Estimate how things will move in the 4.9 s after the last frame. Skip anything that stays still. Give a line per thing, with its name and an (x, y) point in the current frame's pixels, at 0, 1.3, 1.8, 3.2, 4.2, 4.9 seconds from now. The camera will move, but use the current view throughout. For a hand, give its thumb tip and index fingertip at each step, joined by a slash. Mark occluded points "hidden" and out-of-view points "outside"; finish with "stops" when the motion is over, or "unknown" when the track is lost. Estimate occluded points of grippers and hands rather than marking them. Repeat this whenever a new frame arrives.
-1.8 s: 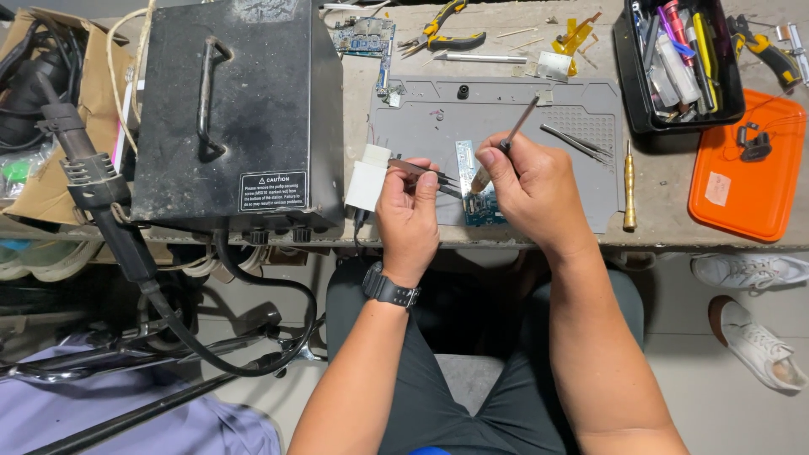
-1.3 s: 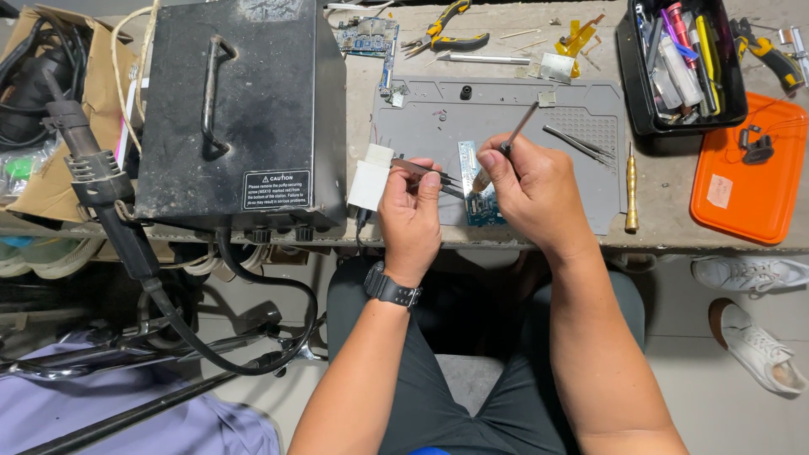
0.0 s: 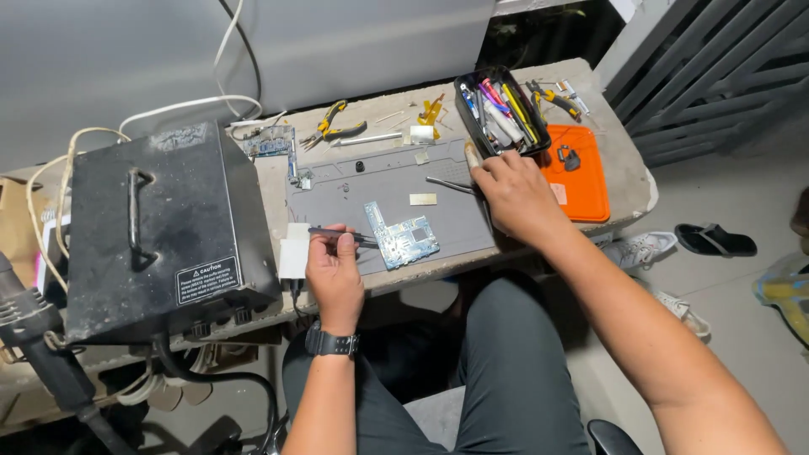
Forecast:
dark metal tweezers: (343, 235) (357, 223) (362, 223) (334, 238) (348, 237) (348, 237)
black hot air gun with hose: (30, 329) (38, 323) (69, 301) (390, 160) (402, 175) (408, 172)
left hand: (345, 235)/(343, 229) (365, 221)/(360, 219) (372, 225)/(362, 219) (367, 241)/(354, 225) (357, 240)/(355, 234) (358, 240)/(356, 234)
right hand: (490, 186)/(475, 176) (64, 420)/(52, 422) (75, 398)/(67, 411) (373, 167)/(375, 102) (393, 162)/(403, 113) (391, 161)/(397, 114)

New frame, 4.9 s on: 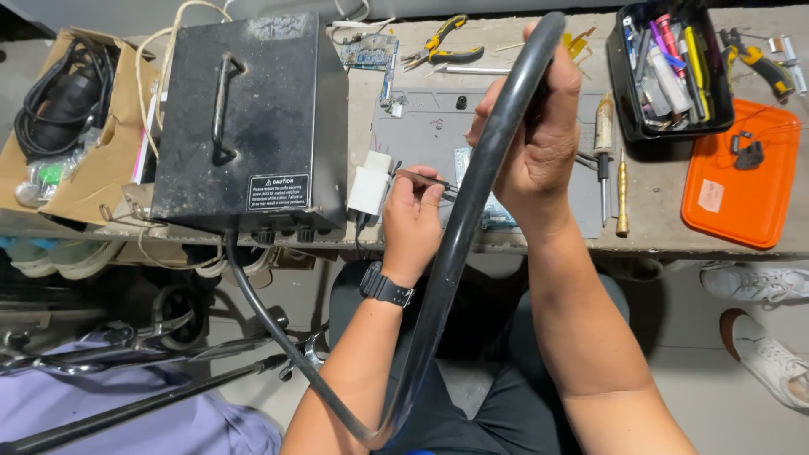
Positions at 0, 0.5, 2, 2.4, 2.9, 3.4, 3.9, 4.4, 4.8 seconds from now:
black hot air gun with hose: (521, 120) (525, 109) (517, 102) (524, 101) (520, 101) (522, 99) (524, 101) stops
right hand: (509, 101)/(538, 36) (510, 118)/(539, 43) (504, 104)/(532, 37) (509, 109)/(533, 39) (506, 107)/(535, 39) (510, 107)/(537, 38) (508, 106)/(532, 37) (513, 106)/(542, 39) (498, 104)/(536, 36)

